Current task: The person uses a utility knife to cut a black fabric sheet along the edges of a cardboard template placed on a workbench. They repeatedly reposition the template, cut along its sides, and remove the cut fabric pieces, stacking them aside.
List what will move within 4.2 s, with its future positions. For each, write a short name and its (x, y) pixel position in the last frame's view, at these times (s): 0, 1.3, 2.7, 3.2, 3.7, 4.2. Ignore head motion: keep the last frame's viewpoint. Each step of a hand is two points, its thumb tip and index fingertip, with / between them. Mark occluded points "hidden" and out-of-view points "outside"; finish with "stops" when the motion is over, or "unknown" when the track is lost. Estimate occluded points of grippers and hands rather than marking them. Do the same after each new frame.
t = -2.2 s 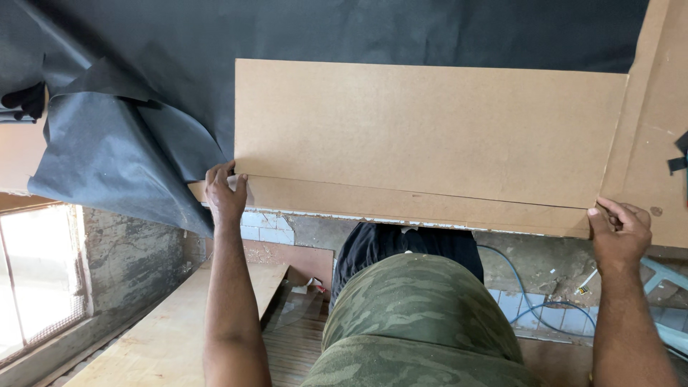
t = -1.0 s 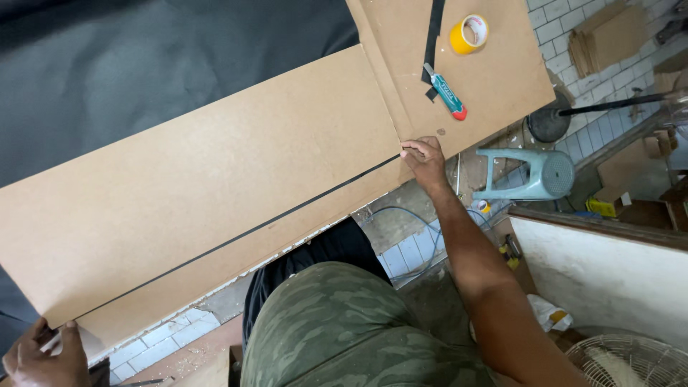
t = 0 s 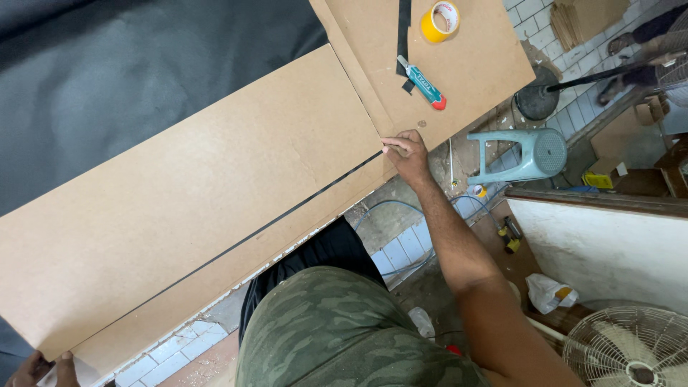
rectangular cardboard template: (193, 191) (174, 210) stops
teal utility knife with red end: (424, 85) (414, 82) outside outside (167, 124) (168, 124)
left hand: (67, 325)/(35, 330) (94, 361)/(41, 361) (48, 269)/outside (44, 266)/outside (93, 236)/(8, 246) (260, 138)/(214, 127)
right hand: (383, 149)/(383, 138) (412, 96)/(424, 75) outside outside (158, 129)/(136, 133) (168, 120)/(147, 127)

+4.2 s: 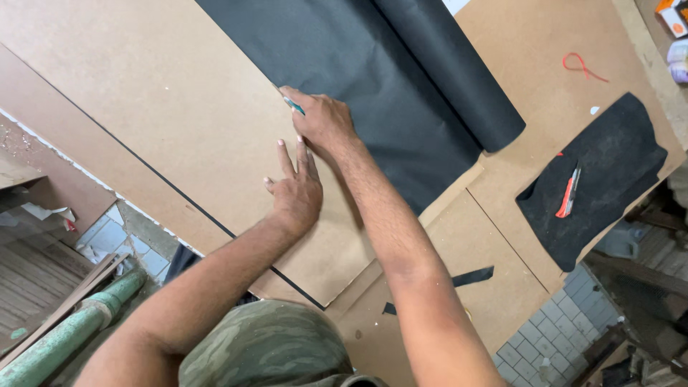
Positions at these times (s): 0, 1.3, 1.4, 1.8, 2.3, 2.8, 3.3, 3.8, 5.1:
teal utility knife with red end: (296, 106) (423, 269) (409, 278) (205, 302) (107, 276) outside outside outside outside
left hand: (307, 192)/(305, 148) (314, 225)/(308, 152) (308, 222)/(305, 151) (213, 133)/(232, 117) outside outside/(147, 13) outside outside outside/(161, 27)
right hand: (298, 109)/(286, 89) (420, 266)/(423, 247) (402, 277)/(414, 261) (202, 297)/(223, 289) (99, 275)/(123, 262) outside outside outside outside

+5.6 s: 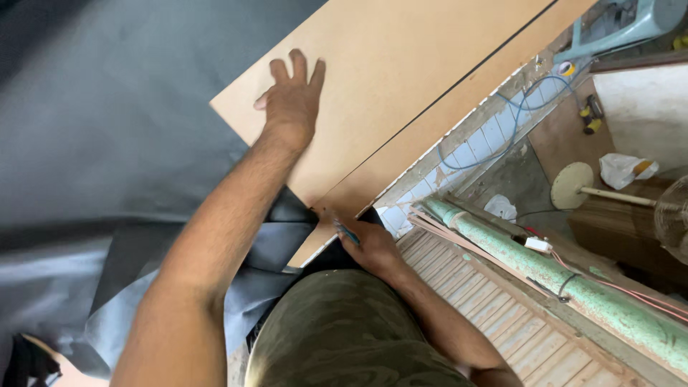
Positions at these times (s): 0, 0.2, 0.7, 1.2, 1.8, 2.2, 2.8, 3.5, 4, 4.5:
teal utility knife with red end: (346, 231) (420, 197) (572, 21) outside (526, 33) (470, 84) (471, 81) (336, 204) (351, 216) (476, 164)
left hand: (284, 121)/(319, 58) (311, 132)/(321, 61) (462, 28)/outside (472, 9)/outside (463, 19)/(508, 0) (449, 60)/(491, 13) (313, 157)/(350, 128) (310, 160)/(349, 127) (312, 165)/(349, 129) (320, 162)/(353, 127)
right hand: (344, 233)/(341, 209) (415, 195)/(418, 176) (573, 15)/(587, 5) outside (526, 29)/(544, 16) (468, 81)/(489, 63) (467, 78)/(486, 59) (334, 199)/(354, 175) (347, 212)/(356, 181) (462, 161)/(486, 148)

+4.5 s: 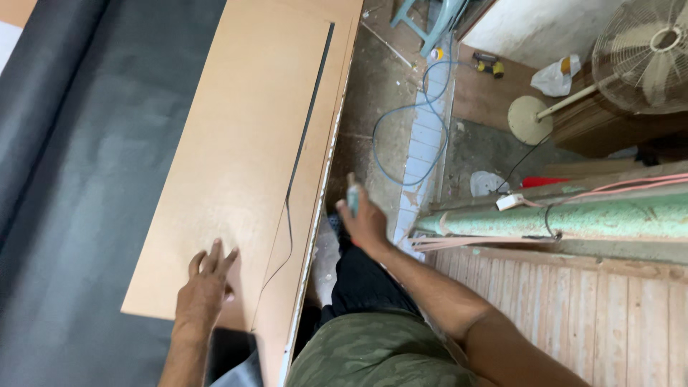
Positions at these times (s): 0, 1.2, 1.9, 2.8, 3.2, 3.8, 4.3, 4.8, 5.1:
teal utility knife with red end: (353, 201) (524, 145) outside outside outside (367, 34) outside outside outside
long tapered black fabric strip: (294, 177) (294, 177) (294, 177) (294, 177) (294, 177) (347, 80) outside outside outside
left hand: (226, 292)/(234, 249) (246, 265)/(217, 229) (298, 57)/(258, 22) (282, 51)/(257, 24) (284, 54)/(256, 23) (305, 59)/(258, 23) (306, 56)/(259, 21) (304, 58)/(262, 27) (302, 60)/(262, 29)
right hand: (340, 208)/(350, 185) (509, 127)/(517, 136) outside outside outside (360, 26)/(345, 14) outside outside outside

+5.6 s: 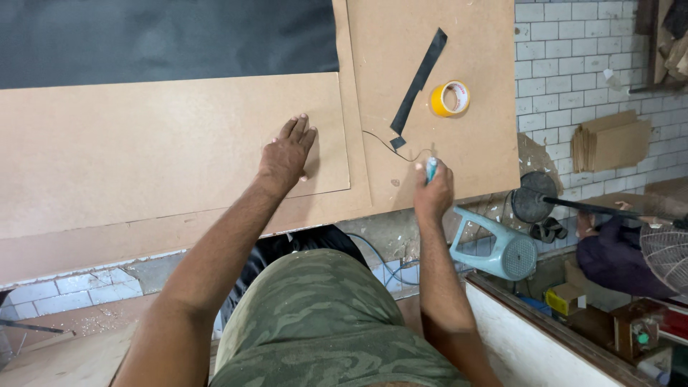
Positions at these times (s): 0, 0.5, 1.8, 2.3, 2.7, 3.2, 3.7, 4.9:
rectangular cardboard template: (145, 151) (145, 151) (154, 164) (95, 176) (150, 155) stops
teal utility knife with red end: (431, 170) (402, 148) stops
rectangular black fabric panel: hidden hidden (396, 207) (206, 203) (243, 201) (258, 193) (265, 201) outside
thin black fabric sliver: (396, 151) (379, 131) stops
left hand: (302, 180)/(311, 129) (139, 169)/(87, 146) outside outside outside unknown
right hand: (421, 166)/(437, 160) (329, 181)/(344, 171) (409, 206)/(413, 214) (151, 240)/(160, 238) (223, 221)/(247, 212) (350, 208)/(358, 212) (359, 210)/(363, 212) outside

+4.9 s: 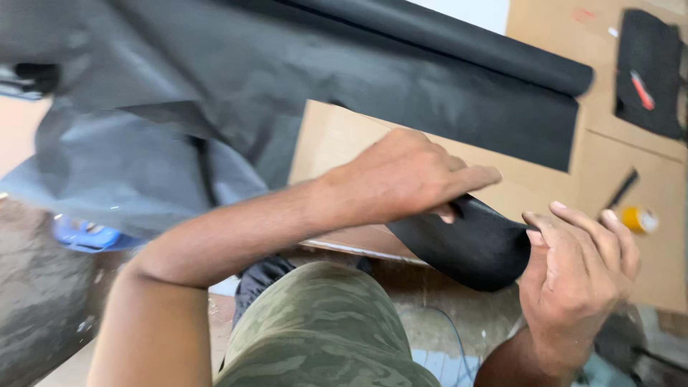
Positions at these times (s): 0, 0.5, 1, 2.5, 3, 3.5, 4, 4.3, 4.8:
rectangular cardboard template: (430, 188) (430, 188) (430, 188) (430, 188) (430, 188) (430, 188) (430, 188) (437, 192) (451, 195)
large black fabric sheet on a roll: (312, 65) (312, 65) (312, 65) (264, 112) (259, 117) (258, 112) (271, 101) (276, 90) (325, 82)
rectangular black fabric panel: (468, 245) (142, 39) outside hidden hidden hidden hidden hidden hidden
left hand: (447, 212)/(484, 175) outside outside (168, 329)/(148, 338) (158, 307)/(173, 306) (210, 257)/(181, 267) (213, 255)/(190, 232) (222, 271)/(223, 247) (350, 198)/(326, 181)
right hand: (541, 228)/(537, 220) (369, 171)/(386, 152) (358, 177)/(372, 164) (420, 238)/(423, 218) (420, 238)/(424, 220) (419, 224)/(429, 223) (458, 221)/(470, 224) (522, 240)/(545, 243) (548, 259)/(572, 265)

